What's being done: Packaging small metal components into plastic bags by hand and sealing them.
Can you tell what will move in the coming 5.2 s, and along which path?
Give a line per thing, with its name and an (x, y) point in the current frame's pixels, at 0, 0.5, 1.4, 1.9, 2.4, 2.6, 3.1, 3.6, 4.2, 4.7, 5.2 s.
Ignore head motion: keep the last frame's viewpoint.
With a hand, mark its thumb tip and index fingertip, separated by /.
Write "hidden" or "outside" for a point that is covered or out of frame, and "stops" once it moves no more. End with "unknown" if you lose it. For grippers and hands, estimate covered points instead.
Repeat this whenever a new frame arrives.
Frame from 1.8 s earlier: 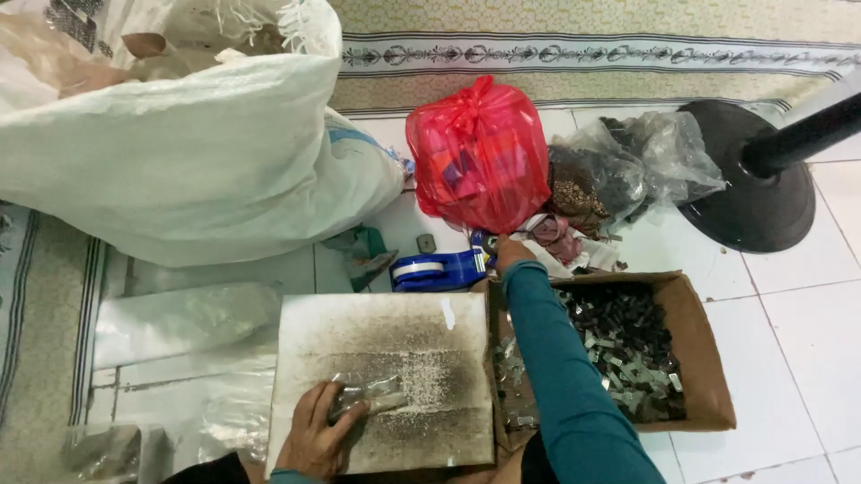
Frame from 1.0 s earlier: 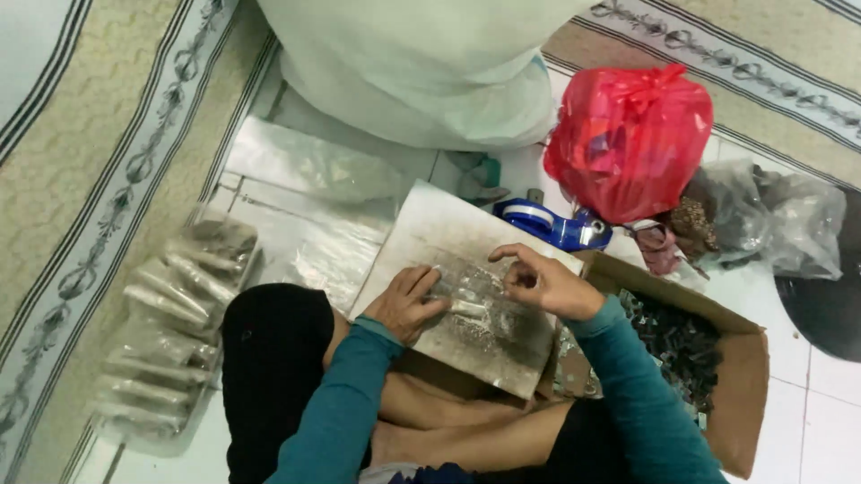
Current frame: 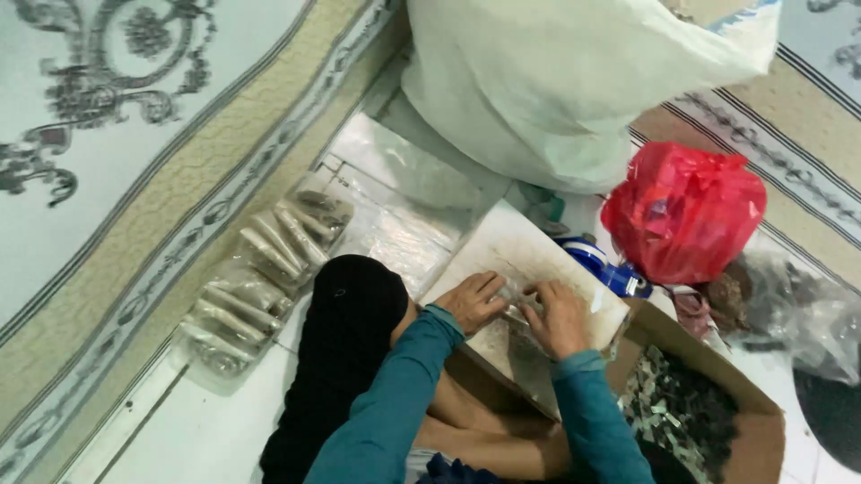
clear plastic packet of metal parts: (517, 300) (432, 286) (237, 287) (263, 291) (256, 280) stops
green and white rag: (541, 208) (541, 208) (541, 208) (541, 208) (541, 208) (541, 208) (552, 213) (575, 270) (505, 322) (527, 328) (558, 297)
left hand: (507, 311)/(497, 303) (432, 299)/(432, 276) (196, 296)/(195, 283) (246, 304)/(251, 289) (501, 289)/(513, 281) (553, 263)/(557, 256) (575, 241)/(557, 227) (554, 291)/(559, 280) (472, 320)/(476, 302) (524, 327)/(509, 297) (528, 273)/(527, 255)
right hand: (524, 306)/(527, 294) (445, 294)/(444, 282) (253, 290)/(256, 277) (283, 299)/(274, 289) (536, 266)/(533, 257) (553, 288)/(555, 278) (560, 292)/(563, 278) (604, 297)/(584, 285) (515, 345)/(507, 334) (568, 361)/(525, 343) (615, 353)/(564, 316)

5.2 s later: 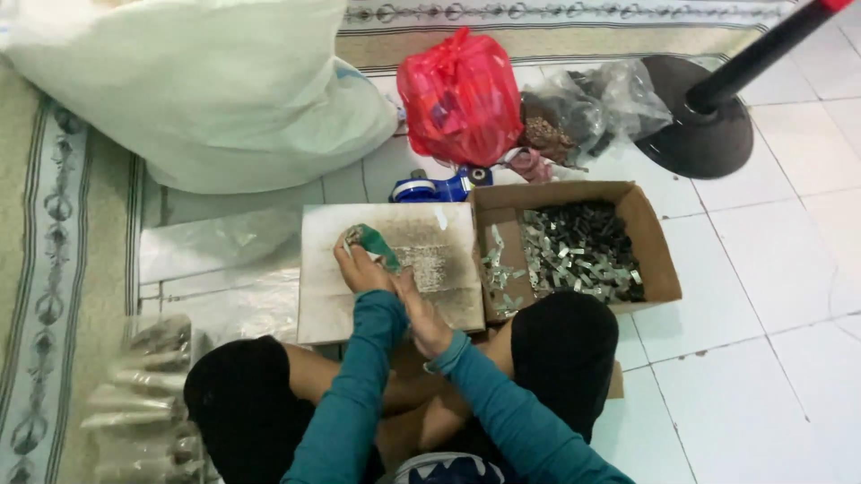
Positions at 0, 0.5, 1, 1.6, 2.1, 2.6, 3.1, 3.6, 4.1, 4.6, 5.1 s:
green and white rag: (370, 247) (339, 143) (391, 167) stops
flat tapered metal blade: hidden hidden hidden hidden hidden (484, 234) (410, 245) stops
flat tapered metal blade: (496, 237) (496, 237) (496, 237) (496, 237) (496, 237) (496, 237) (496, 237) (496, 237) (481, 232) (463, 226) (431, 232)
left hand: (353, 245)/(343, 231) (318, 142)/(305, 132) (473, 219)/(482, 212) (468, 265)/(472, 255) (482, 244)/(483, 237) (490, 235)/(488, 224) (418, 233)/(428, 213) (491, 255)/(494, 235) (494, 243)/(490, 218) (458, 234)/(446, 216) (493, 258)/(498, 239)
right hand: (402, 260)/(374, 260) (460, 280)/(429, 278) (528, 233)/(518, 225) (501, 253)/(498, 257) (493, 254)/(489, 254) (505, 239)/(493, 239) (455, 246)/(449, 237) (511, 232)/(510, 231) (504, 228)/(502, 227) (468, 228)/(465, 220) (510, 241)/(507, 243)

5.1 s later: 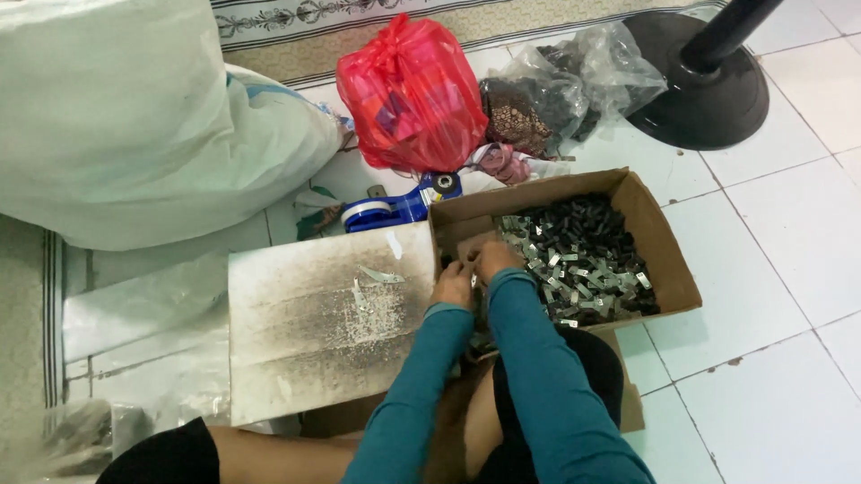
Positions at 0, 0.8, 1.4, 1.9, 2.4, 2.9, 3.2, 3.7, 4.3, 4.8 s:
flat tapered metal blade: hidden (476, 258) (401, 282) (410, 283) (410, 283) (410, 283) (410, 283) hidden hidden hidden
flat tapered metal blade: hidden hidden hidden hidden hidden hidden (463, 263) (429, 266) (370, 295) (370, 295)
left hand: (466, 285)/(470, 262) (467, 269)/(467, 247) (390, 284)/(388, 268) (477, 304)/(479, 296) (475, 292)/(472, 285) (478, 287)/(473, 268) (454, 273)/(456, 250) (419, 283)/(419, 257) (437, 283)/(443, 259) (454, 272)/(463, 258)
right hand: (483, 265)/(480, 267) (482, 264)/(485, 259) (449, 279)/(449, 268) (498, 289)/(501, 285) (497, 285)/(498, 294) (490, 285)/(492, 287) (472, 265)/(474, 259) (439, 269)/(440, 260) (465, 280)/(469, 275) (495, 263)/(489, 268)

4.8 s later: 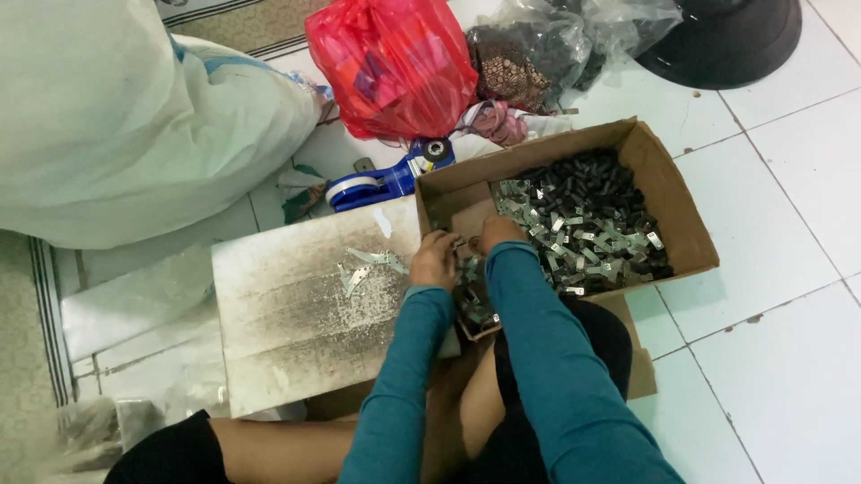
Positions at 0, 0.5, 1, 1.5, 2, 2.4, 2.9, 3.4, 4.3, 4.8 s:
flat tapered metal blade: hidden hidden (452, 241) (389, 262) (405, 266) (405, 266) hidden hidden hidden hidden
flat tapered metal blade: hidden hidden hidden hidden hidden hidden (427, 250) (388, 280) stops
left hand: (448, 250)/(457, 234) (448, 249)/(456, 232) (448, 239)/(448, 221) (376, 279)/(372, 258) (469, 272)/(473, 254) (476, 267)/(474, 244) (426, 264)/(415, 240) (451, 247)/(462, 232) (469, 231)/(475, 227) (465, 228)/(473, 223)
right hand: (491, 236)/(486, 242) (470, 253)/(468, 258) (455, 243)/(467, 239) (404, 271)/(404, 263) (499, 248)/(499, 258) (494, 255)/(495, 262) (433, 249)/(432, 236) (477, 246)/(476, 245) (505, 294)/(505, 294) (506, 254)/(488, 254)

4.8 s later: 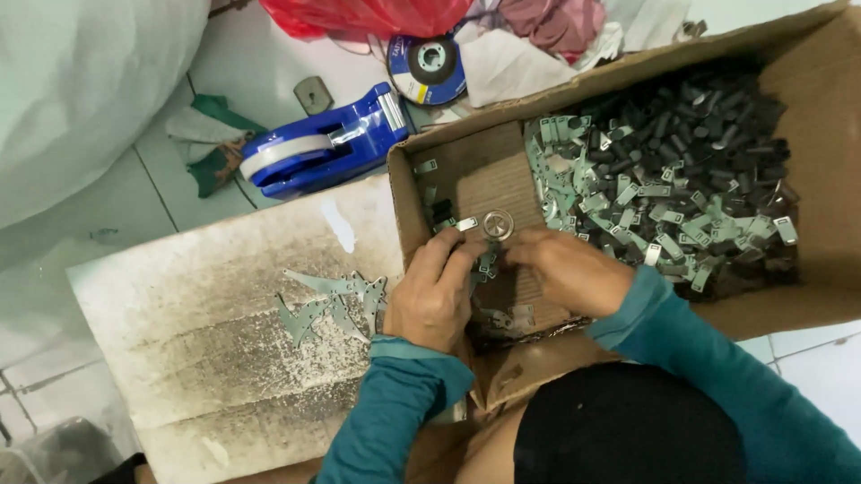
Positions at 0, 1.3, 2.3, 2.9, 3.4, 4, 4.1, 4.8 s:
flat tapered metal blade: hidden hidden hidden hidden (472, 254) (466, 268) (408, 276) (332, 265)
left hand: (466, 256)/(480, 245) (478, 263)/(482, 255) (399, 366)/(415, 343) (442, 320)/(430, 277) (450, 322)/(457, 293) (455, 289)/(459, 261) (396, 303)/(398, 275) (439, 211)/(447, 193)
right hand: (531, 266)/(502, 257) (519, 268)/(519, 246) (487, 299)/(489, 287) (500, 237)/(505, 241) (486, 267)/(494, 252) (495, 311)/(456, 256) (442, 317)/(401, 270) (507, 214)/(490, 201)

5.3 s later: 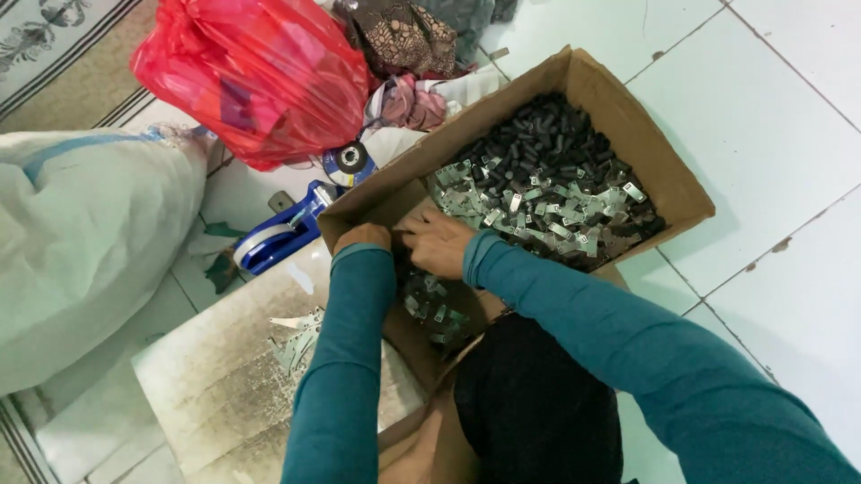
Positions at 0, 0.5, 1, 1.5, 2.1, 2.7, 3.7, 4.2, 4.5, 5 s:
left hand: (372, 253)/(375, 255) (377, 244)/(381, 244) (393, 251)/(395, 254) (388, 243)/(393, 239) (396, 249)/(392, 237) (426, 276)/(420, 268) (368, 298)/(353, 301) (370, 290)/(371, 277) (399, 266)/(406, 253) (384, 253)/(394, 246)
right hand: (402, 248)/(426, 255) (429, 234)/(421, 235) (458, 271)/(463, 275) (473, 325)/(472, 323) (450, 258)/(445, 254) (453, 273)/(454, 260) (385, 298)/(384, 293) (443, 265)/(437, 270) (466, 302)/(464, 300) (471, 302)/(463, 311)

